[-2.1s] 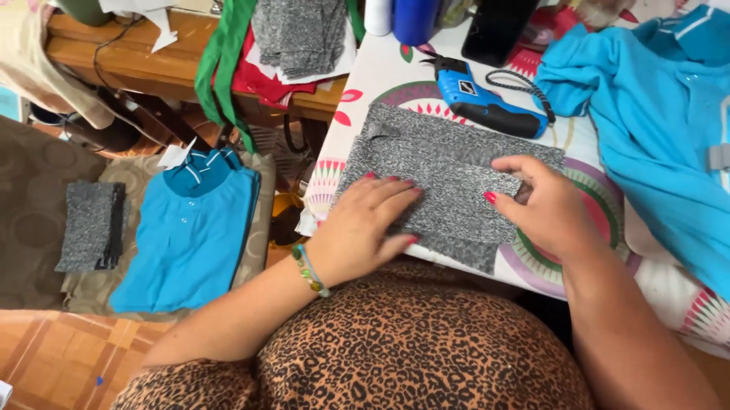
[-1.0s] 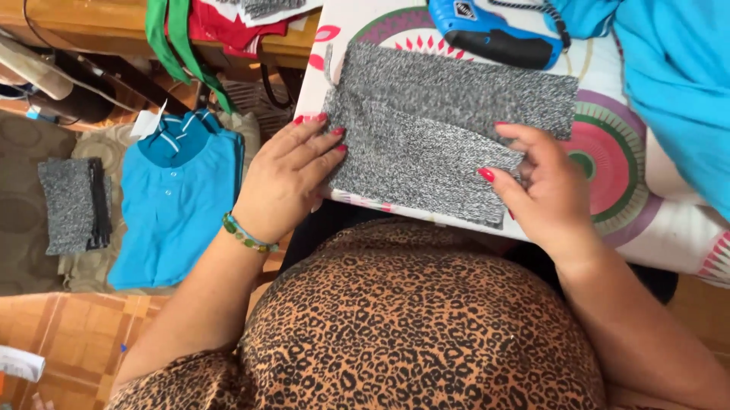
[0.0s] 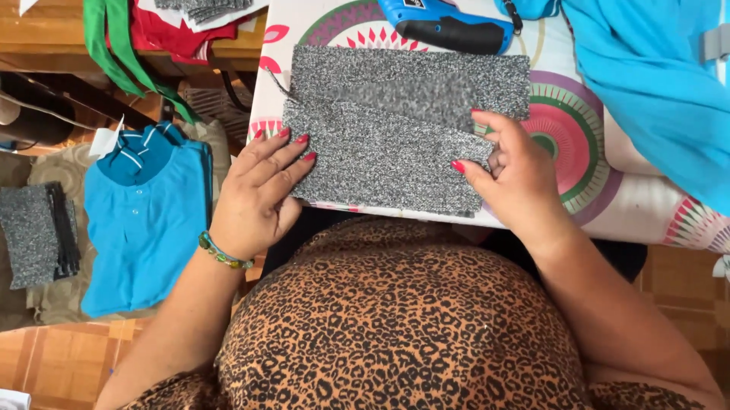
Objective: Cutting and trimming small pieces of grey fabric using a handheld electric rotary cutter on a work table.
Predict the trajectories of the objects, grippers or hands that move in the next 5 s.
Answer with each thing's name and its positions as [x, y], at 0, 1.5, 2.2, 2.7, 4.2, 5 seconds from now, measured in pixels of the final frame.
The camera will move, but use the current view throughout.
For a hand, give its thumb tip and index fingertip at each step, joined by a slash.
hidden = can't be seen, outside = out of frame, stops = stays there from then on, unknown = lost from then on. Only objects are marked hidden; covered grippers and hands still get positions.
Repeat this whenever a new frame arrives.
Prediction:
wide grey fabric piece with thin tail: [386, 150] [388, 147] [391, 146] [389, 147] [361, 143] [371, 145]
left hand: [293, 185]/[316, 159] [297, 185]/[313, 155] [313, 125]/[289, 124] [306, 127]/[284, 124] [278, 180]/[284, 164] [325, 105]/[297, 88]
right hand: [469, 164]/[483, 114] [454, 215]/[454, 208] [480, 153]/[485, 140] [477, 148]/[472, 126] [455, 209]/[443, 187] [386, 113]/[394, 101]

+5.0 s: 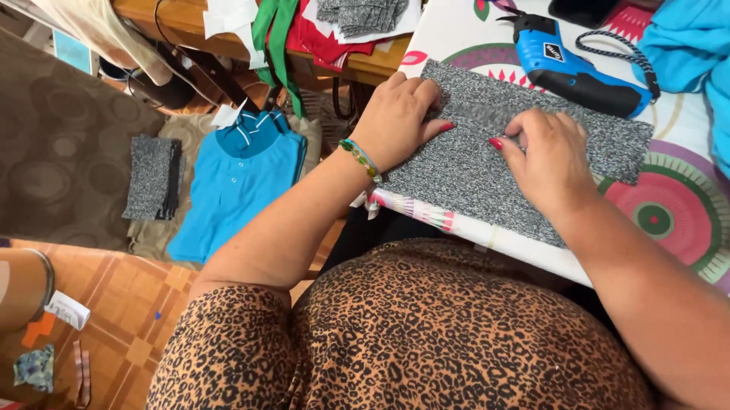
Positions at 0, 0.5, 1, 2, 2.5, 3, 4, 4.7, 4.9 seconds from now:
blue and black electric cutter: [570, 71] [570, 71] [570, 71] [565, 62] [592, 60] [692, 242] [663, 241] [664, 232] [662, 229]
wide grey fabric piece with thin tail: [479, 169] [494, 174] [486, 173] [485, 157] [485, 157] [479, 139] [469, 147] stops
rectangular grey fabric strip: [536, 102] [536, 102] [536, 102] [507, 84] [504, 58] [497, 55] stops
left hand: [451, 123]/[431, 104] [467, 155]/[480, 157] [458, 192]/[482, 165] [491, 92]/[501, 75] [490, 53]/[502, 48] [516, 184]/[548, 141] [523, 243]/[542, 185] [530, 246]/[546, 189] [558, 242]/[579, 175]
right hand: [500, 144]/[512, 134] [502, 137]/[511, 133] [478, 172]/[477, 138] [564, 90]/[590, 44] [575, 91]/[613, 41] [689, 256]/[680, 235] [660, 273]/[677, 265] [666, 267]/[675, 243] [659, 263]/[671, 251]

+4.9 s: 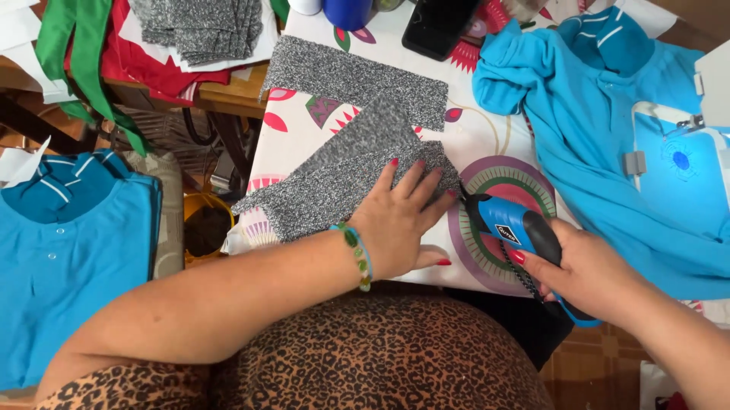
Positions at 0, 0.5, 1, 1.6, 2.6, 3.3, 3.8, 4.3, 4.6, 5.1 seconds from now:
blue and black electric cutter: [520, 230] [517, 224] [510, 214] [496, 195] [504, 124] [510, 113] [502, 142] stops
wide grey fabric piece with thin tail: [348, 177] [350, 171] [351, 172] [347, 172] [351, 172] [354, 189] [361, 217] [361, 217] [361, 217] [399, 191]
rectangular grey fabric strip: [356, 80] [356, 80] [356, 80] [356, 80] [356, 80] [356, 80] [356, 80] [356, 80] [356, 80] [364, 61]
left hand: [450, 259]/[454, 193] [452, 263]/[455, 198] [451, 267]/[456, 200] [450, 266]/[455, 201] [444, 270]/[456, 208] [488, 204]/[463, 148] [169, 203]/[171, 224] [229, 248]/[206, 229] [193, 223]/[195, 206] [371, 258]/[377, 201]
right hand: [523, 259]/[527, 245] [517, 252]/[525, 237] [510, 238]/[519, 234] [494, 221]/[509, 218] [494, 151]/[519, 137] [481, 138]/[520, 104] [438, 168]/[433, 162] unknown

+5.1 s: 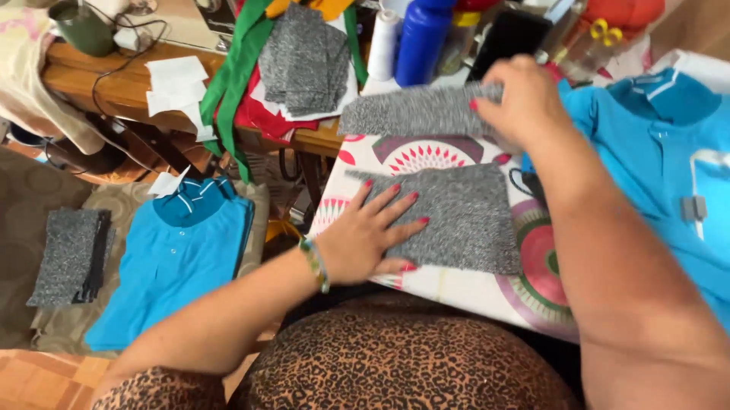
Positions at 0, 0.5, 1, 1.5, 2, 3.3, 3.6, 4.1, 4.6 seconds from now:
blue and black electric cutter: [534, 177] [534, 177] [534, 177] [534, 177] [534, 177] [534, 177] [534, 177] [552, 171] [603, 251]
wide grey fabric piece with thin tail: [445, 216] [458, 181] [458, 181] [458, 181] [458, 181] [458, 181] [458, 181] [453, 182] [459, 188]
rectangular grey fabric strip: [424, 112] [487, 152] [426, 225] [426, 225] [433, 232] [437, 229] [424, 229] [415, 218] [414, 223]
left hand: [413, 267]/[424, 221] [417, 151]/[411, 136] [358, 189]/[354, 181] [359, 190]/[356, 181] [356, 197]/[353, 190] [385, 212]/[375, 169] [430, 288]/[431, 227] [453, 284]/[468, 223] [477, 326]/[496, 266]
right hand: [477, 105]/[485, 88] [530, 150]/[541, 135] [518, 231]/[537, 199] [513, 239]/[524, 206] [506, 240]/[513, 218] [530, 242]/[536, 227] [525, 264]/[511, 239] [544, 206]/[572, 164] [611, 304]/[621, 272]

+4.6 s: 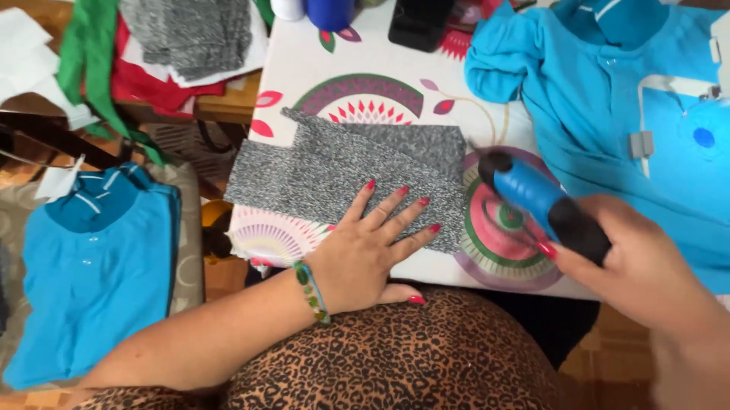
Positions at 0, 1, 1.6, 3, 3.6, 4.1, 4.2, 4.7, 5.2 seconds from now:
blue and black electric cutter: [543, 205] [541, 258] [540, 259] [519, 248] [508, 241] [506, 238] [505, 236] [495, 228] [491, 230]
wide grey fabric piece with thin tail: [394, 143] [395, 163] stops
left hand: [421, 300]/[437, 231] [386, 319]/[401, 251] [425, 331]/[448, 261] [425, 333]/[445, 257] [426, 326]/[430, 247] [408, 304]/[401, 221] [406, 304]/[402, 222] [405, 307]/[401, 225] [409, 310]/[405, 225]
right hand: [554, 253]/[563, 216] [568, 298]/[569, 271] [562, 301]/[574, 275] [542, 287]/[548, 260] [534, 281]/[540, 259] [530, 275]/[539, 256] [529, 274]/[539, 256] [529, 272]/[531, 245] [525, 270]/[513, 230]

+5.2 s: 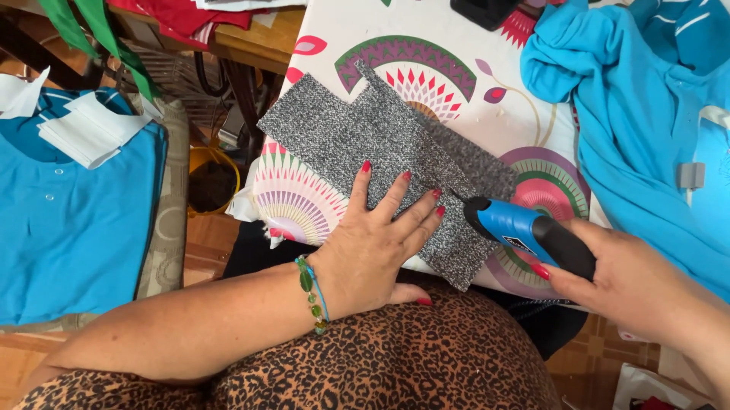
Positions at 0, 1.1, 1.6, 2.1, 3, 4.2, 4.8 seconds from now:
blue and black electric cutter: [527, 232] [500, 208] [491, 198] [484, 190] [481, 186] [459, 168] [439, 155]
wide grey fabric piece with thin tail: [428, 139] [425, 139] [421, 136] [417, 135] [422, 133] [410, 125] [398, 119]
left hand: [432, 304]/[442, 214] [431, 302]/[440, 212] [429, 301]/[438, 212] [437, 302]/[466, 241] [502, 309]/[503, 225] [497, 307]/[507, 228] [497, 305]/[510, 222]
right hand: [552, 277]/[542, 234] [519, 253]/[516, 202] [505, 243]/[514, 203] [501, 233]/[512, 211] [501, 228]/[512, 203] [474, 208]/[487, 189] [453, 195]/[471, 175]

